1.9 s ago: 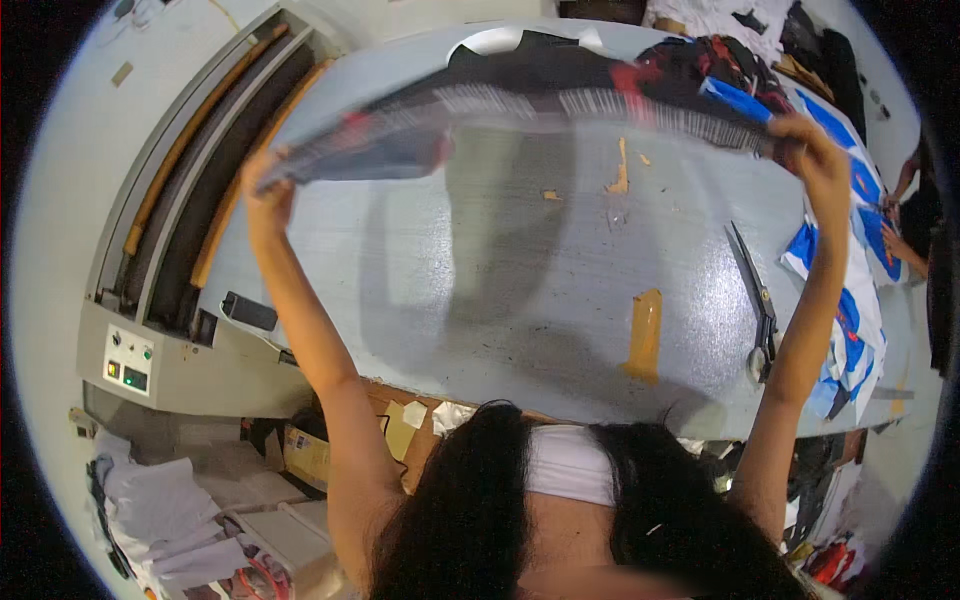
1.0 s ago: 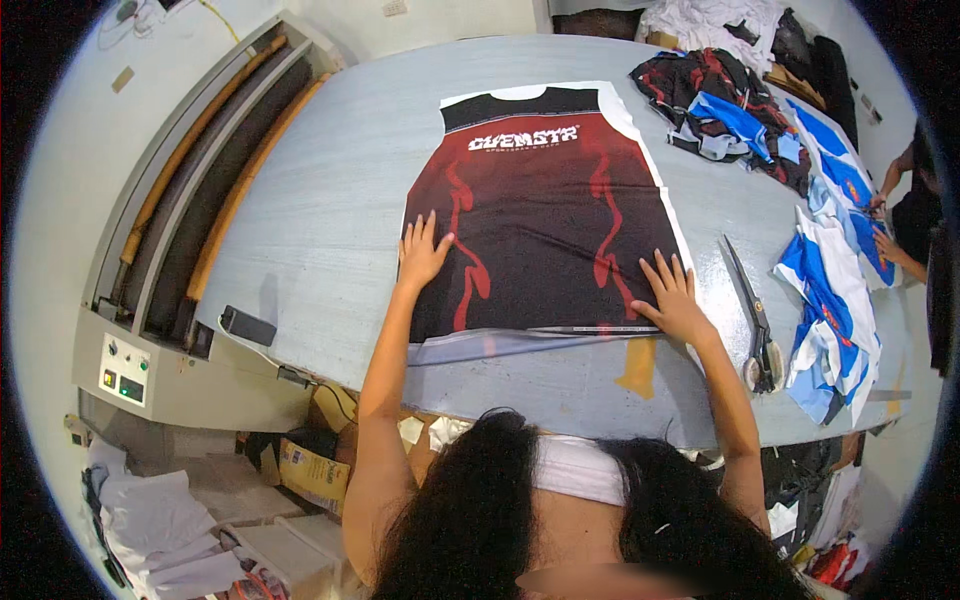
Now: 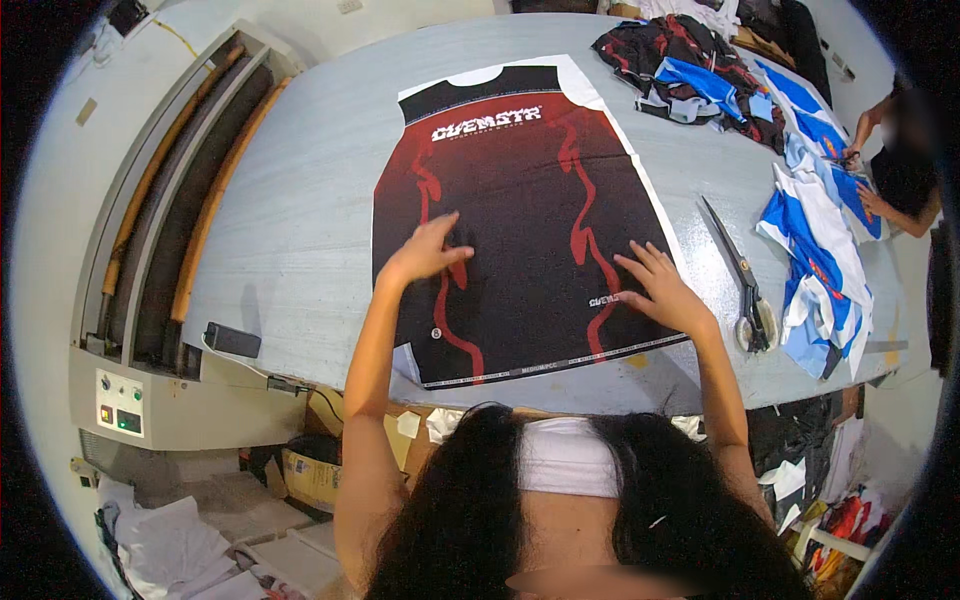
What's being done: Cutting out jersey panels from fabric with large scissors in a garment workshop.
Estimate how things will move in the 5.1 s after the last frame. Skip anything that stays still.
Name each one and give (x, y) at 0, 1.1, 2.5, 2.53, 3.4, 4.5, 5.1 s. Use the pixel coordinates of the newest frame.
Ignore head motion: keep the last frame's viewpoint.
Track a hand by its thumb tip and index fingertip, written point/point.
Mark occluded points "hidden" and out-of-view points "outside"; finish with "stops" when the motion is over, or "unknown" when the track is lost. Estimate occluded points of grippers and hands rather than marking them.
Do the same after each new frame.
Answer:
black and red printed jersey panel: (513, 217) (507, 203) (505, 187) (505, 184) (498, 204) stops
left hand: (472, 256)/(460, 217) (443, 139)/(421, 131) (441, 170)/(434, 151) (441, 182)/(434, 162) (379, 342)/(360, 326) (400, 168)/(390, 172) (398, 154)/(397, 161)
right hand: (624, 296)/(621, 259) (556, 107)/(567, 90) (600, 162)/(603, 129) (607, 176)/(609, 142) (665, 346)/(663, 310) (688, 323)/(690, 314) (690, 330)/(693, 318)

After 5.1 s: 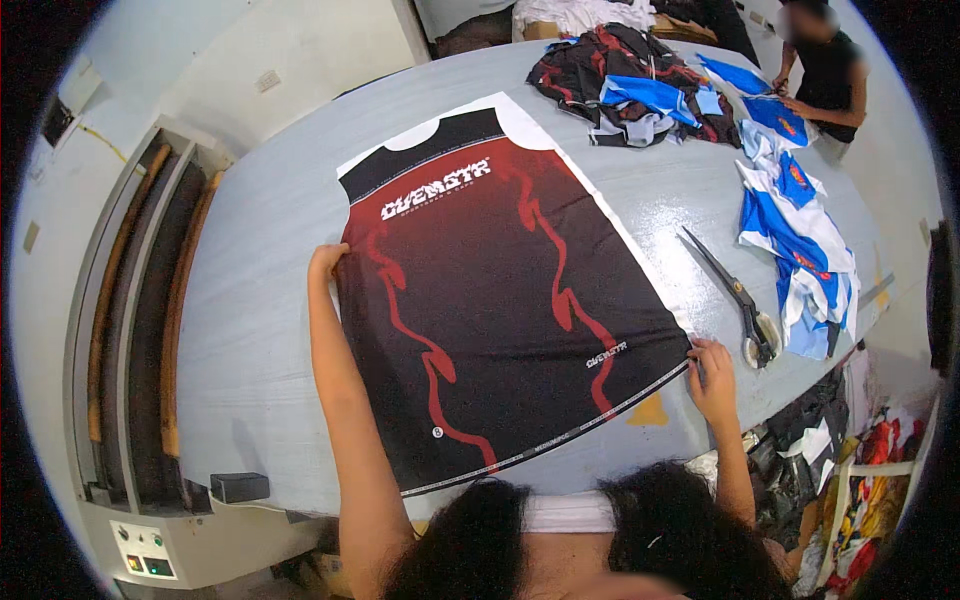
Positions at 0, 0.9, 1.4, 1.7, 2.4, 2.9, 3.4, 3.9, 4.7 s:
black and red printed jersey panel: (474, 282) (487, 279) (483, 290) (483, 294) (496, 313) (516, 316) (516, 312) (527, 327) (530, 350)
large black tailor's scissors: (737, 297) (737, 297) (737, 297) (737, 297) (737, 297) (724, 291) (724, 349) (718, 404) (718, 440)
left hand: (348, 247)/(348, 254) (351, 271)/(325, 275) (367, 330)/(342, 327) (362, 349)/(342, 336) (550, 360)/(530, 326) (661, 410)/(665, 378) (663, 408)/(671, 385) stops
right hand: (696, 365)/(697, 354) (691, 355)/(695, 348) (684, 354)/(685, 344) (690, 351)/(688, 340) (677, 388)/(681, 363) (742, 341)/(751, 323) (734, 408)/(747, 383) (723, 458)/(722, 449) (732, 481)/(735, 487)

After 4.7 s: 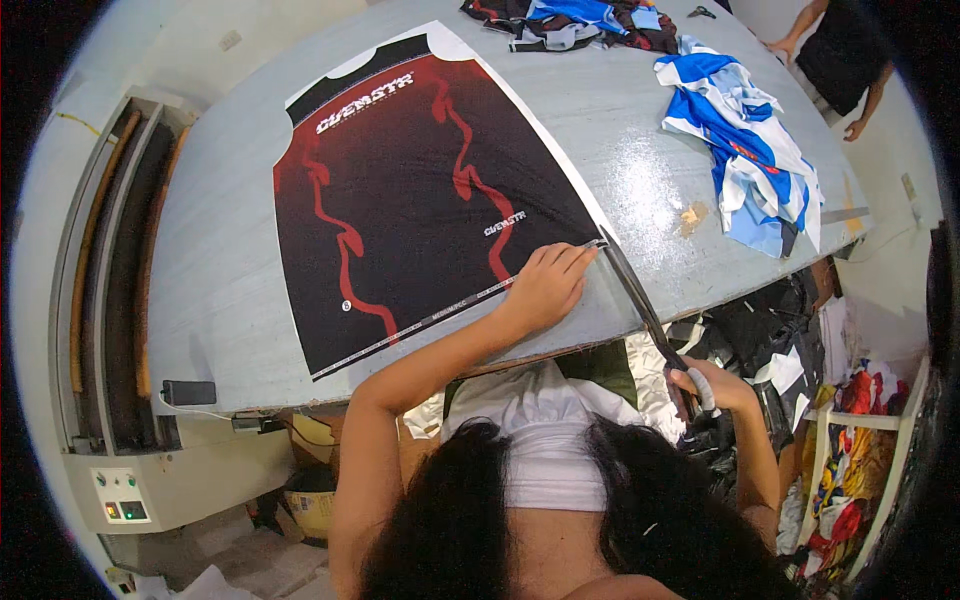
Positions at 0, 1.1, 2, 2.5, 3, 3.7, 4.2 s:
black and red printed jersey panel: (401, 184) (409, 180) (414, 190) (410, 194) (422, 182) stops
large black tailor's scissors: (653, 324) (664, 317) (662, 322) (662, 336) (668, 344) (658, 316) (648, 309)
left hand: (582, 282)/(593, 251) (592, 250)/(589, 206) (590, 243)/(584, 200) (592, 244)/(586, 205) (614, 289)/(616, 265) (674, 347)/(685, 334) (663, 351)/(687, 318)
right hand: (673, 372)/(681, 387) (683, 372)/(692, 385) (667, 374)/(674, 383) (674, 389)/(685, 396) (700, 414)/(685, 399) (696, 406)/(692, 384) (690, 386)/(685, 356)

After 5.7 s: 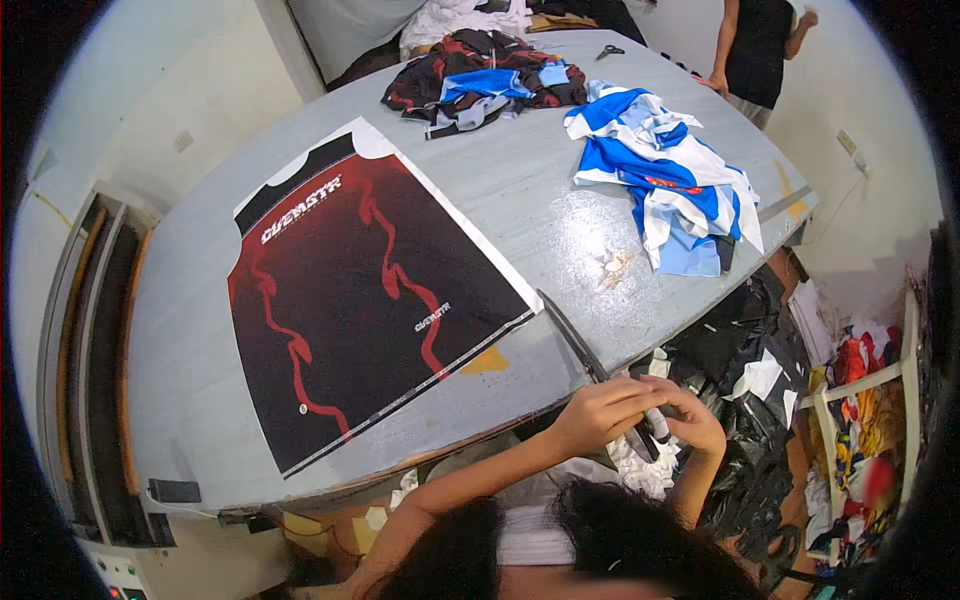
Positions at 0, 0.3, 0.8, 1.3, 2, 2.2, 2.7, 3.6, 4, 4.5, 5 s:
large black tailor's scissors: (597, 372) (598, 367) (589, 356) (619, 378) (605, 383) (599, 378) (598, 375) (602, 382) (582, 381) (605, 394) (608, 398)
left hand: (643, 411)/(660, 397) (647, 407)/(666, 386) (636, 393)/(653, 362) (608, 413)/(622, 368) (538, 355)/(525, 324) (534, 347)/(521, 317) unknown
right hand: (655, 427)/(649, 405) (636, 416)/(648, 413) (639, 463)/(629, 396) (665, 478)/(686, 376) (665, 476)/(653, 457) (659, 467)/(643, 457) (674, 467)/(650, 457) (666, 463)/(643, 450) (641, 469)/(613, 465) (667, 480)/(649, 462) (674, 468)/(657, 458)

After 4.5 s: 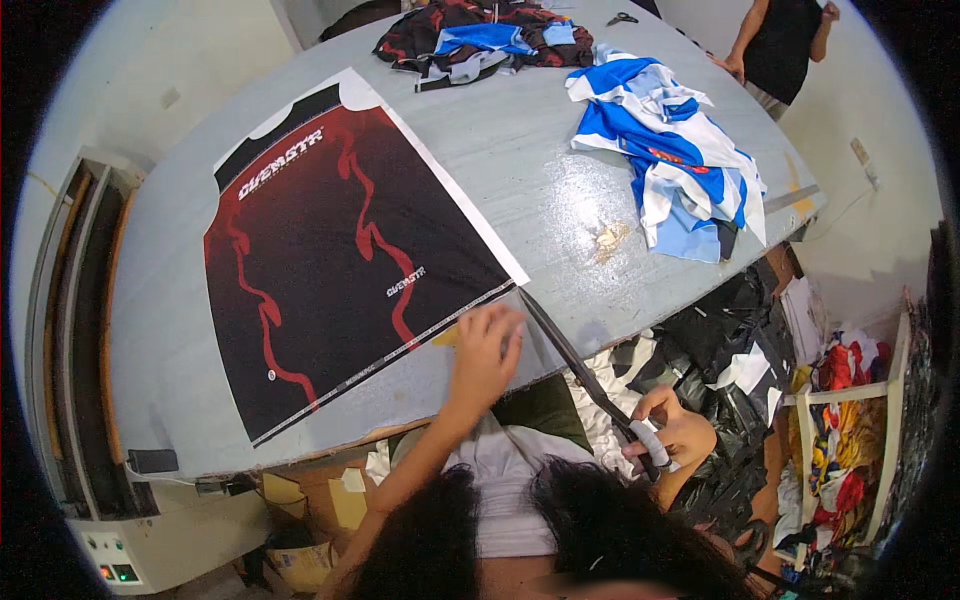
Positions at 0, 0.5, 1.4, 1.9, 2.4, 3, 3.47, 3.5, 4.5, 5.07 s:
black and red printed jersey panel: (317, 252) (317, 252) (317, 252) (317, 252) (323, 247) (301, 256) (305, 263) (302, 263) (298, 224) (307, 220)
large black tailor's scissors: (586, 378) (589, 382) (590, 365) (578, 372) (572, 351) (570, 381) (583, 386) (580, 382) (521, 219) (525, 229)
left hand: (521, 335)/(520, 319) (614, 409)/(633, 427) (611, 384)/(627, 400) (549, 346)/(550, 329) (289, 292)/(256, 278) (433, 297)/(429, 272) (474, 291)/(475, 257) (456, 277)/(455, 244) (280, 151)/(273, 150) (328, 118)/(320, 118)
right hand: (643, 476)/(627, 455) (651, 464)/(635, 452) (622, 414)/(625, 399) (614, 424)/(589, 419) (610, 382)/(587, 406) (588, 442)/(594, 441) (599, 452)/(612, 447) (600, 448)/(609, 449) (527, 210)/(509, 244) (522, 217)/(502, 246)

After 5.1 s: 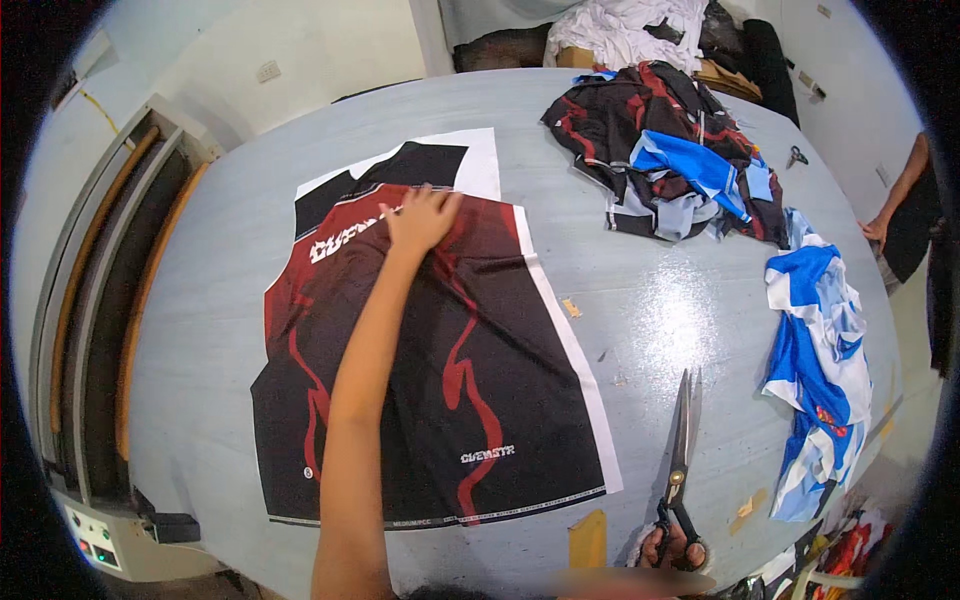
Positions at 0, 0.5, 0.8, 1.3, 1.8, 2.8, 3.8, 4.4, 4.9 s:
black and red printed jersey panel: (402, 333) (392, 341) (392, 342) (377, 379) (364, 461) (367, 512) (368, 492) (356, 484) (358, 480)
large black tailor's scissors: (677, 475) (673, 476) (675, 477) (669, 475) (653, 541) outside outside outside (596, 595)
left hand: (459, 200)/(445, 190) (439, 185)/(430, 166) (313, 256)/(293, 255) (475, 452)/(480, 405) (476, 548)/(485, 506) (514, 547)/(521, 515) (561, 539)/(572, 498) (559, 538)/(567, 495) (562, 538)/(568, 491)
right hand: (683, 471)/(642, 474) (688, 485)/(643, 490) (692, 495)/(647, 501) (700, 527)/(649, 527) (658, 593)/(641, 579) outside outside outside outside

